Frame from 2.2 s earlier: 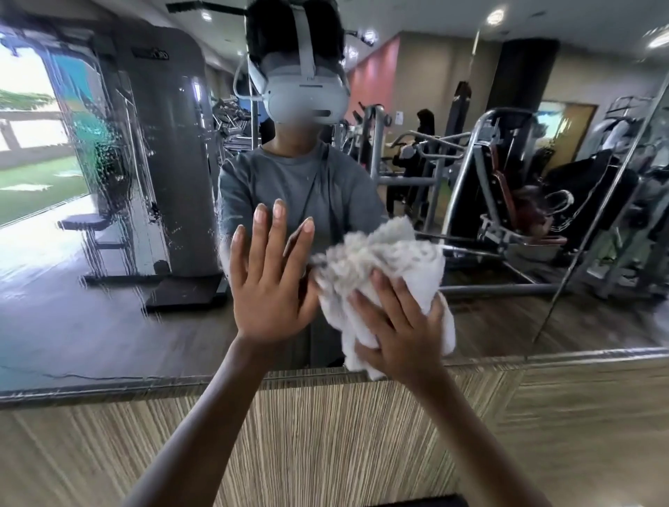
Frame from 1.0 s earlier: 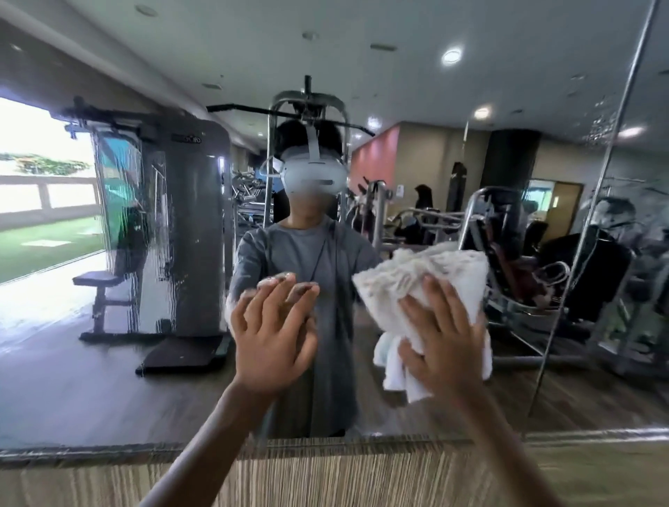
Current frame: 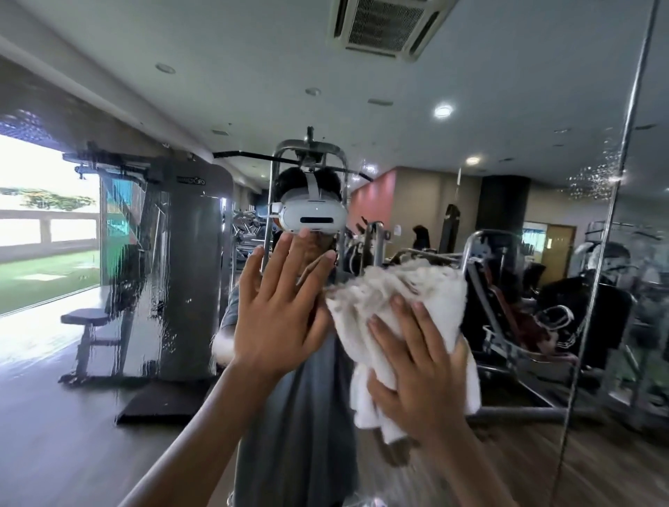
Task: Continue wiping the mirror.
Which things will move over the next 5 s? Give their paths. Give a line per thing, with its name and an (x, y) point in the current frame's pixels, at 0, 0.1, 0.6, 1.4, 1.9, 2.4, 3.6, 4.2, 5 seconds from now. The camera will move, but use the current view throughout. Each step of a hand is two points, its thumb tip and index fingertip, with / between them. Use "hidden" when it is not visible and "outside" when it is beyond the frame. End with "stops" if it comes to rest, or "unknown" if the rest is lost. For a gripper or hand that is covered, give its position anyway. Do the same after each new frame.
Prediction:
white towel: (403, 343) (440, 332) (421, 334) (460, 254) (462, 209) (450, 92) (432, 33) outside (466, 6)
left hand: (322, 292)/(323, 245) (320, 291)/(323, 245) (320, 289)/(313, 243) (321, 289)/(310, 243) (318, 271)/(312, 235) (308, 133)/(308, 59) (303, 130)/(297, 72) (303, 134)/(298, 77) (301, 92)/(282, 59)
right hand: (368, 360)/(373, 307) (403, 343)/(414, 291) (389, 351)/(392, 297) (423, 243)/(456, 204) (415, 202)/(451, 154) (412, 109)/(422, 42) (389, 47)/outside (365, 16)/outside (446, 32)/outside

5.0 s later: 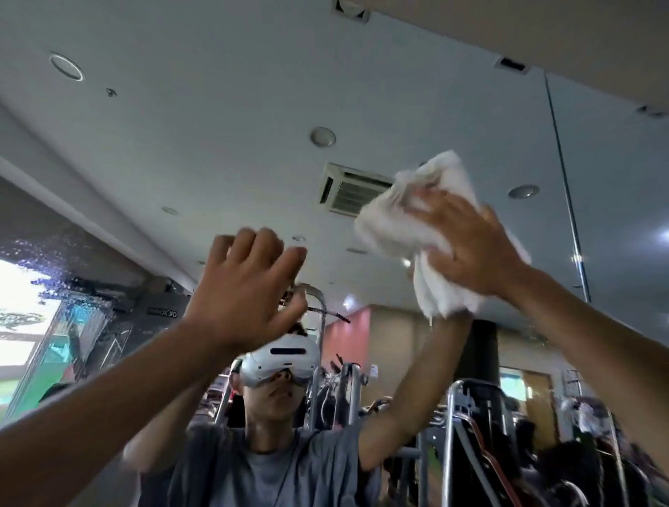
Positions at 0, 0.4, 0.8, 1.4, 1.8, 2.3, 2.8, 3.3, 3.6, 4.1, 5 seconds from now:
white towel: (439, 232) (416, 231) (415, 187) (413, 246) (417, 202) (404, 172) (416, 133) (398, 112) (348, 135) (274, 136) (287, 173)
left hand: (299, 288)/(284, 255) (324, 211)/(311, 167) (324, 211)/(313, 162) (315, 243)/(307, 192) (314, 244)/(304, 196) (301, 197)/(283, 182) (293, 184)/(273, 133) (291, 186)/(273, 143) (244, 193)/(251, 161) (217, 194)/(208, 139) (199, 248)/(191, 195)
right hand: (425, 247)/(405, 200) (402, 257)/(375, 216) (387, 180)/(390, 149) (387, 264)/(372, 222) (383, 198)/(387, 166) (371, 175)/(370, 143) (380, 118)/(387, 92) (361, 89)/(371, 69) (333, 145)/(314, 104) (248, 147)/(235, 109) (248, 165)/(271, 127)

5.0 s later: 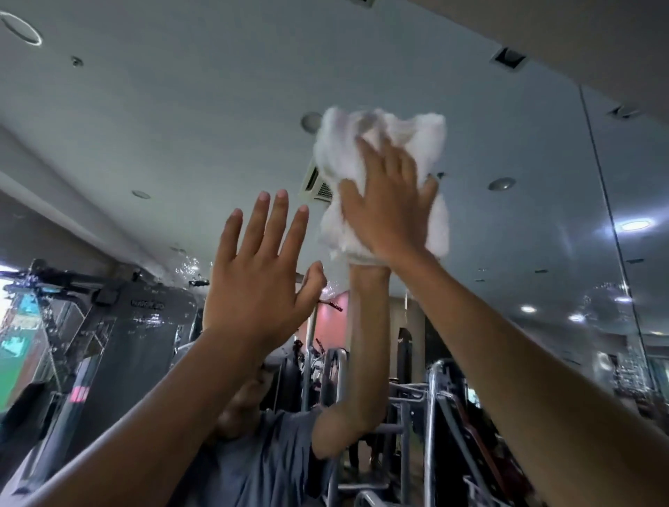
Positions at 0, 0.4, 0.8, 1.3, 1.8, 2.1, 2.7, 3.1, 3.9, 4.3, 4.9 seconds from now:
white towel: (380, 183) (401, 183) (405, 218) (385, 290) (364, 399) (377, 334) (374, 381) (408, 394) outside (388, 489) outside
left hand: (314, 262)/(295, 206) (309, 308)/(292, 244) (307, 328)/(275, 262) (291, 346)/(269, 284) (245, 438)/(237, 361) (244, 436)/(234, 364) (246, 432)/(234, 359) (233, 491)/(221, 413) outside/(210, 464) outside/(209, 475) outside
right hand: (346, 175)/(363, 135) (368, 174)/(389, 128) (393, 237)/(383, 185) (367, 317)/(347, 265) (352, 447)/(313, 390) (331, 339)/(353, 283) (327, 390)/(351, 327) (371, 403)/(387, 342) outside (324, 480)/(365, 412) outside

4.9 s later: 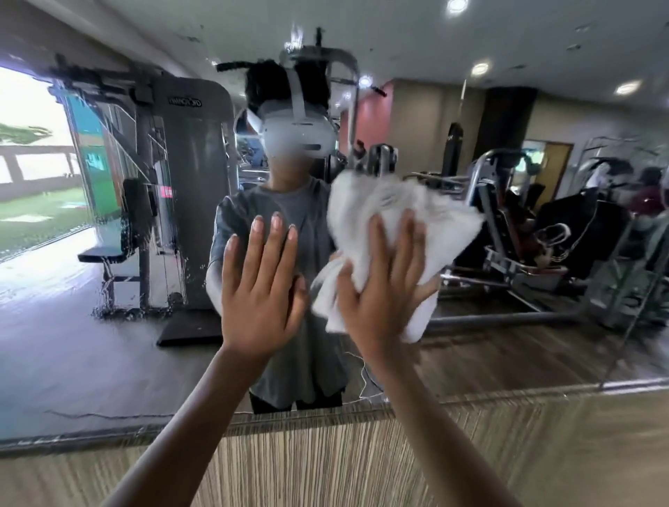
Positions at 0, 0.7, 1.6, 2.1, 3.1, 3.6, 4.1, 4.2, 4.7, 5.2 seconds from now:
white towel: (392, 251) (363, 356) (377, 303) (386, 222) outside outside outside outside outside outside
left hand: (295, 272)/(286, 226) (287, 307)/(280, 264) (280, 327)/(273, 288) (277, 325)/(274, 288) (267, 107)/(249, 33) (264, 117)/(237, 44) (265, 80)/(243, 18) (258, 6)/outside outside outside
right hand: (346, 258)/(375, 215) (332, 372)/(340, 338) (334, 306)/(360, 268) (336, 228)/(366, 176) outside outside outside outside outside outside

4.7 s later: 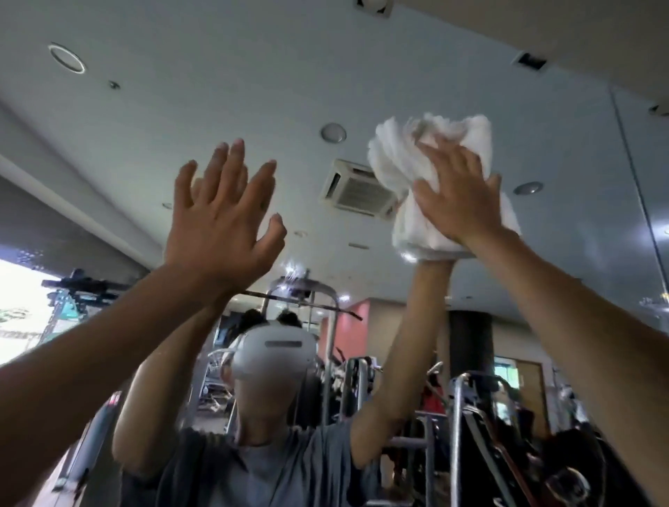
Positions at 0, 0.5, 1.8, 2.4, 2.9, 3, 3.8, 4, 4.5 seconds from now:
white towel: (441, 186) (433, 160) (268, 143) (221, 234) (247, 223) (214, 293) (289, 319) (201, 306) (225, 412)
left hand: (279, 214)/(267, 160) (277, 217)/(262, 161) (156, 265)/(149, 204) (113, 343)/(106, 273) (110, 352)/(103, 279) (92, 367)/(88, 292) (52, 436)/(56, 354) (34, 440)/(45, 358) (3, 483)/(10, 403)
right hand: (417, 178)/(421, 142) (413, 159)/(401, 123) (224, 143)/(235, 98) (183, 264)/(182, 200) (204, 238)/(223, 179) (175, 336)/(171, 259) (261, 331)/(276, 268) (142, 307)/(185, 242) (158, 402)/(222, 335)

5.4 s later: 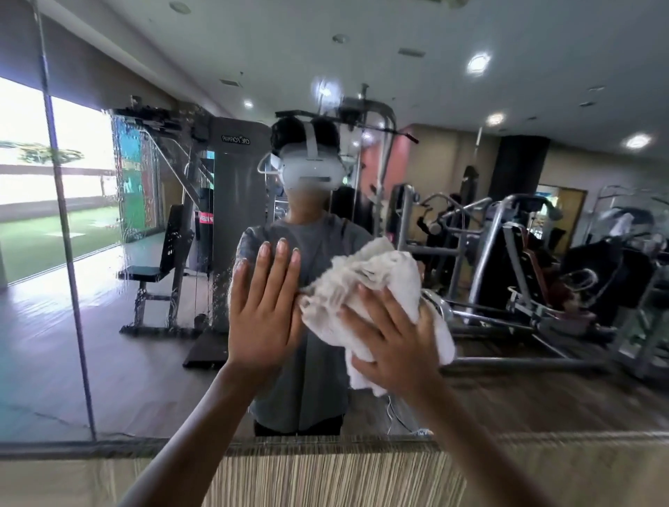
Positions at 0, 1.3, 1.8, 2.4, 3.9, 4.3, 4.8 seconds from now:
white towel: (378, 314) (394, 359) (398, 367) (385, 350) (413, 263) (354, 260) (349, 202)
left hand: (294, 295)/(288, 251) (272, 358)/(271, 322) (270, 360)/(270, 325) (269, 363)/(270, 327) (262, 246)/(253, 197) stops
right hand: (350, 343)/(345, 297) (354, 370)/(376, 334) (358, 372)/(388, 340) (349, 352)/(378, 316) (386, 281)/(384, 232) (329, 285)/(316, 233) (313, 231)/(309, 172)

